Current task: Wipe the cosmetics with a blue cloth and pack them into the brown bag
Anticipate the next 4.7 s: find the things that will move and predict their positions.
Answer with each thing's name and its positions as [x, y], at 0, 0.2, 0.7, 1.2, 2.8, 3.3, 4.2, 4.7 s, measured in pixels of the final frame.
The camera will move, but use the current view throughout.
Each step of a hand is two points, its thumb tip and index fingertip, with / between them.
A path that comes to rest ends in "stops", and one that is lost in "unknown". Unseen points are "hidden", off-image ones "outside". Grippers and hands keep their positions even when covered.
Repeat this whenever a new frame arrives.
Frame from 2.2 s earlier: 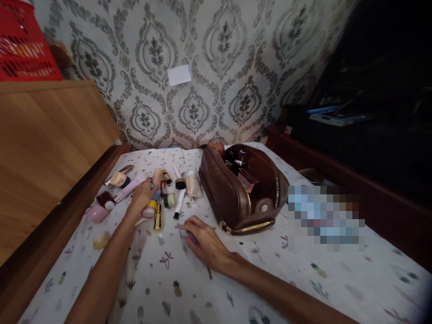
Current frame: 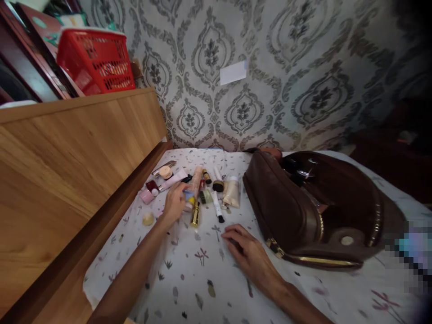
blue cloth: [188, 196] [165, 194] [149, 187] [156, 190] [216, 227] [215, 226] [200, 237] [195, 231]
dark red bottle with white cap: [152, 186] [151, 187] [151, 189] [152, 191] [229, 233] [226, 233] [215, 238] [212, 241]
left hand: [181, 194]/[190, 188] [161, 180]/[165, 176] [153, 180]/[150, 177] [162, 184]/[157, 183] [217, 214]/[215, 212] [206, 235]/[219, 235] [204, 239]/[213, 223] [205, 220]/[204, 223]
right hand: [228, 238]/[220, 242] [228, 238]/[220, 241] [228, 237]/[220, 240] [229, 240]/[221, 241] [227, 247]/[223, 230] [228, 244]/[228, 231] [232, 245]/[224, 236] [226, 242]/[223, 235]

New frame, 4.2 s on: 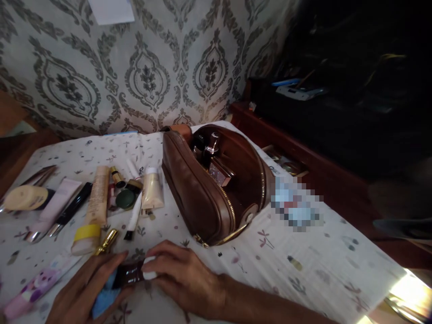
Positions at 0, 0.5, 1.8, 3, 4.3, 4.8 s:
blue cloth: [106, 295] [90, 296] [113, 306] [182, 303] [188, 275] [189, 252]
dark red bottle with white cap: [133, 274] [126, 287] [135, 298] [206, 244] [251, 263] hidden
left hand: [118, 284]/[125, 255] [106, 266]/[111, 262] [120, 291]/[122, 291] [203, 282]/[195, 258] [244, 279]/[228, 222] [223, 226]/[219, 200]
right hand: [151, 281]/[139, 273] [139, 291]/[137, 274] outside/[140, 291] [226, 288]/[218, 242] unknown

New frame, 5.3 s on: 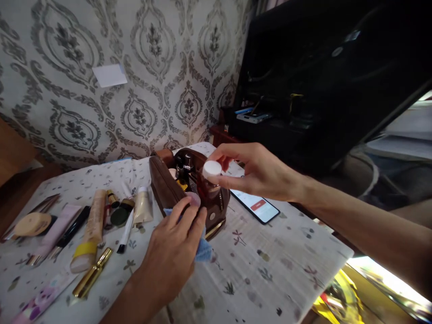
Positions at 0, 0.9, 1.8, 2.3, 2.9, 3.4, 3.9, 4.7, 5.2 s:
blue cloth: [201, 248] [198, 250] [199, 260] [196, 250] [131, 260] [50, 283] [32, 304] [123, 307] [80, 265]
dark red bottle with white cap: [210, 183] [211, 198] [210, 200] [209, 194] [204, 195] stops
white and purple tube with pink cap: [37, 302] [37, 302] [37, 302] [37, 302] [37, 302] hidden hidden [112, 251] [97, 292]
left hand: [183, 240]/[206, 209] [192, 239]/[210, 223] [196, 244]/[211, 226] [191, 236]/[207, 224] [121, 263]/[136, 240] [39, 285]/[51, 274] [43, 278]/[37, 277] [129, 305]/[128, 274] [69, 263]/[76, 252]
right hand: [207, 178]/[211, 172] [211, 192]/[210, 190] [203, 190]/[205, 190] [201, 203]/[203, 209] [194, 213]/[181, 213] [99, 321]/outside outside [108, 300]/[121, 271] outside/[90, 323]

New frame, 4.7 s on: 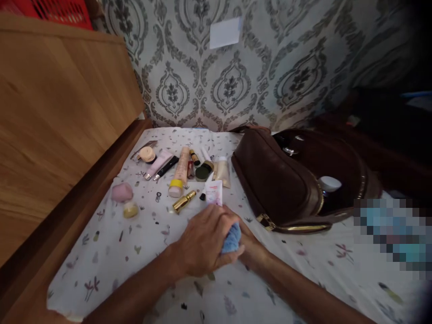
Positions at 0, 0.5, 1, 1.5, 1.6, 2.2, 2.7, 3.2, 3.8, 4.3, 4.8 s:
blue cloth: [232, 238] [191, 194] [218, 222] [223, 238] [235, 253] [207, 224] [165, 245] [175, 250] [176, 264] [176, 276] [172, 288]
white and purple tube with pink cap: [214, 195] [200, 217] [205, 205] [221, 241] [219, 241] [214, 237] [205, 236] [206, 231] [206, 244] [206, 242] [208, 247]
left hand: [237, 240]/[236, 218] [185, 188]/[188, 184] [211, 220]/[223, 219] [210, 235]/[223, 228] [226, 252]/[239, 244] [197, 228]/[208, 217] [161, 232]/[171, 224] [177, 231]/[186, 227] [186, 243]/[192, 240] [193, 253]/[194, 247] [195, 258]/[198, 252]
right hand: [216, 227]/[215, 214] [204, 236]/[198, 233] [221, 224]/[221, 227] [218, 251]/[219, 235] [219, 254]/[227, 245] [226, 255]/[225, 240] [227, 255]/[223, 236] [231, 252]/[225, 232] [232, 264]/[223, 246] [232, 263]/[226, 240] [227, 259]/[225, 240]

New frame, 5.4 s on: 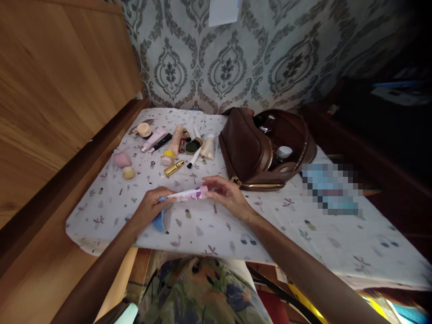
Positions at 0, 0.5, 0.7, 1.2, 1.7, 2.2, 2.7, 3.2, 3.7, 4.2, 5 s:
blue cloth: [159, 216] [159, 216] [159, 216] [160, 219] [176, 226] [210, 203] [207, 207] [215, 184] [221, 183] [246, 184] [275, 190]
white and purple tube with pink cap: [188, 194] [188, 194] [189, 194] [191, 197] [203, 192] [223, 216] [224, 220] [222, 200] [239, 181] [265, 182] [328, 136]
left hand: [177, 197]/[178, 200] [177, 197]/[178, 200] [177, 198]/[178, 200] [179, 199]/[180, 202] [192, 203]/[189, 207] [216, 192]/[216, 193] [214, 187]/[209, 199] [221, 155]/[208, 174] [236, 190]/[236, 179] [259, 188]/[241, 190] [282, 190]/[288, 177]
right hand: [203, 194]/[201, 183] [205, 192]/[202, 185] [209, 185]/[201, 186] [205, 188]/[200, 188] [212, 190]/[202, 187] [206, 206]/[205, 210] [218, 201]/[206, 215] [220, 195]/[206, 189] [250, 188]/[242, 179] [264, 184]/[264, 171] [333, 138]/[348, 119]

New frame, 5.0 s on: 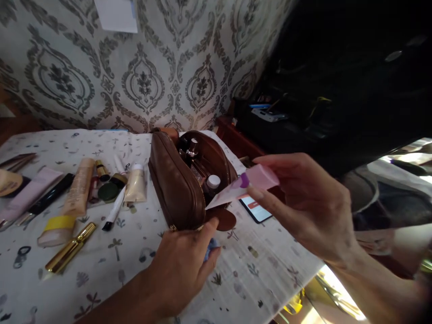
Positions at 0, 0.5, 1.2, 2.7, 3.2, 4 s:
white and purple tube with pink cap: [243, 185] [223, 190] [220, 196] hidden hidden hidden
right hand: [248, 188]/[254, 164] [222, 187]/[220, 184] [226, 197]/[222, 197] [223, 201]/[213, 195] [218, 198]/[210, 186] [223, 196]/[212, 186]

